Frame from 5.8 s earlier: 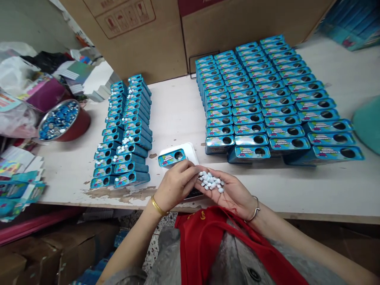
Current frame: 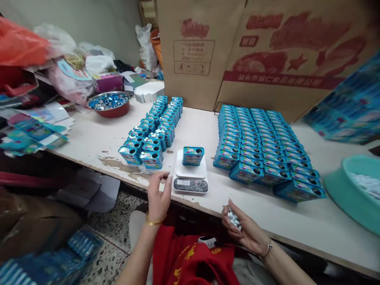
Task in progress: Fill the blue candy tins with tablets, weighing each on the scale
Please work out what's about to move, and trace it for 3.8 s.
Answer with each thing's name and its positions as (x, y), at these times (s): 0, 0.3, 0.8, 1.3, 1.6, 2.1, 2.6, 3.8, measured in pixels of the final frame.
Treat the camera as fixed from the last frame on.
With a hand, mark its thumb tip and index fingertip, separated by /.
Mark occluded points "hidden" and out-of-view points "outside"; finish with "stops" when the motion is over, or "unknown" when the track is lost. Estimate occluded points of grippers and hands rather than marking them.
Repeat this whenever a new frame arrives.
blue candy tin: (193, 155) (193, 155) (193, 155) (193, 155) (193, 155) (193, 155) (193, 155) (150, 152)
handful of white tablets: (234, 219) (245, 212) (246, 209) (245, 211) (245, 211) stops
left hand: (170, 178)/(171, 175) (201, 145)/(199, 146) (188, 148)/(188, 146) (186, 150)/(185, 149) (197, 157)/(196, 143) (192, 147)/(191, 139) (195, 150)/(195, 143) (158, 159)/(156, 155)
right hand: (227, 201)/(226, 214) (237, 194)/(235, 207) (239, 193)/(237, 206) (240, 195)/(237, 209) (240, 195)/(238, 210) (240, 194)/(237, 209) (239, 194)/(237, 209) (236, 192)/(234, 207)

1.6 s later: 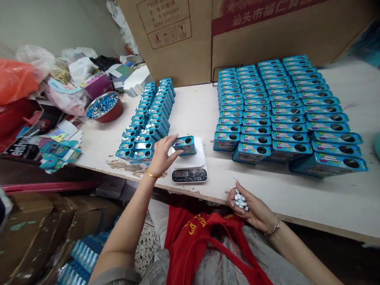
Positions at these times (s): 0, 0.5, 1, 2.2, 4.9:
blue candy tin: (185, 146) (185, 146) (185, 146) (143, 152) (200, 80)
handful of white tablets: (240, 200) (240, 200) (240, 200) (237, 199) (218, 184)
left hand: (182, 152)/(179, 136) (172, 143)/(171, 134) (177, 146)/(177, 136) (147, 160)/(145, 156) (165, 188)/(166, 189)
right hand: (235, 183)/(233, 200) (236, 182)/(233, 199) (235, 183)/(232, 199) (230, 181)/(228, 198) (214, 170)/(210, 174)

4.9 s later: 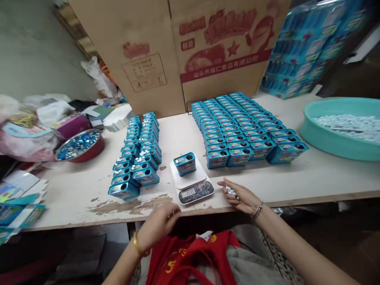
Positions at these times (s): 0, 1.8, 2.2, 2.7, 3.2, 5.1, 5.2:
blue candy tin: (145, 175) (145, 175) (148, 179) (183, 168) (187, 114) stops
handful of white tablets: (230, 191) hidden (220, 193) (210, 192) (221, 189) hidden hidden
left hand: (180, 212)/(181, 215) (173, 126)/(174, 121) (148, 179)/(148, 179) (184, 163)/(183, 162) (164, 157)/(163, 155) (179, 113)/(180, 108) (173, 122)/(174, 118)

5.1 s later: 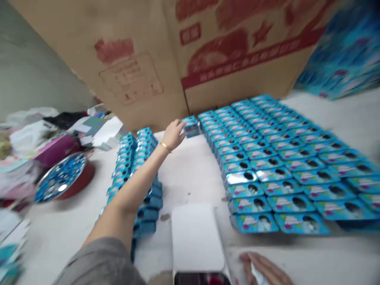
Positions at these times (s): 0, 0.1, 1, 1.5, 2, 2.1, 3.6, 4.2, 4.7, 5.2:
blue candy tin: (144, 228) (144, 228) (201, 242) (200, 247) (200, 247) (200, 247) (201, 239) (192, 130) (197, 139) (197, 139)
blue candy tin: (147, 215) (147, 215) (147, 215) (147, 215) (147, 215) (147, 215) (147, 215) (147, 215) (147, 215) (167, 240)
left hand: (186, 136)/(187, 128) (180, 158)/(180, 150) (208, 259)/(202, 250) (170, 243)/(169, 232) (173, 256)/(178, 243) (179, 259)/(184, 246) (210, 264)/(208, 227) (193, 132)/(194, 124) (165, 206)/(161, 199) (168, 259)/(163, 253)

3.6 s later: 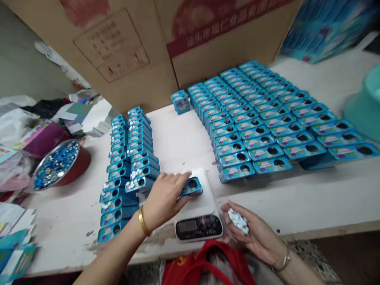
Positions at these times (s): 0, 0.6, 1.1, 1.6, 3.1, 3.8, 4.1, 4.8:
blue candy tin: (190, 188) (179, 106) (184, 112) stops
blue candy tin: (140, 185) (140, 185) (140, 185) (162, 194) (188, 198) stops
handful of white tablets: (238, 221) (239, 221) (239, 221) (242, 225) (235, 226) (200, 220) (201, 220) (212, 229)
left hand: (197, 200)/(194, 176) (179, 106)/(181, 99) (157, 167)/(154, 163) (163, 202)/(159, 201) (181, 208)/(186, 192) (183, 204)/(187, 200) (181, 201)/(187, 200) (173, 198)/(178, 192)

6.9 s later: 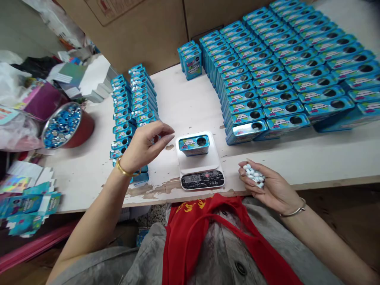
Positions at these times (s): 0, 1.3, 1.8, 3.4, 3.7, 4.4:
blue candy tin: (194, 145) (194, 147) (202, 154) (194, 67) stops
blue candy tin: (149, 133) (149, 133) (149, 133) (149, 133) (149, 133) (194, 145)
handful of white tablets: (254, 175) (220, 163) (231, 159) hidden hidden (322, 151)
left hand: (173, 137)/(174, 138) (192, 157)/(195, 145) (204, 159)/(204, 149) (145, 131)/(145, 122) (149, 145)/(148, 137) (197, 147)/(195, 149)
right hand: (247, 163)/(242, 164) (213, 149)/(208, 157) (222, 141)/(215, 149) unknown

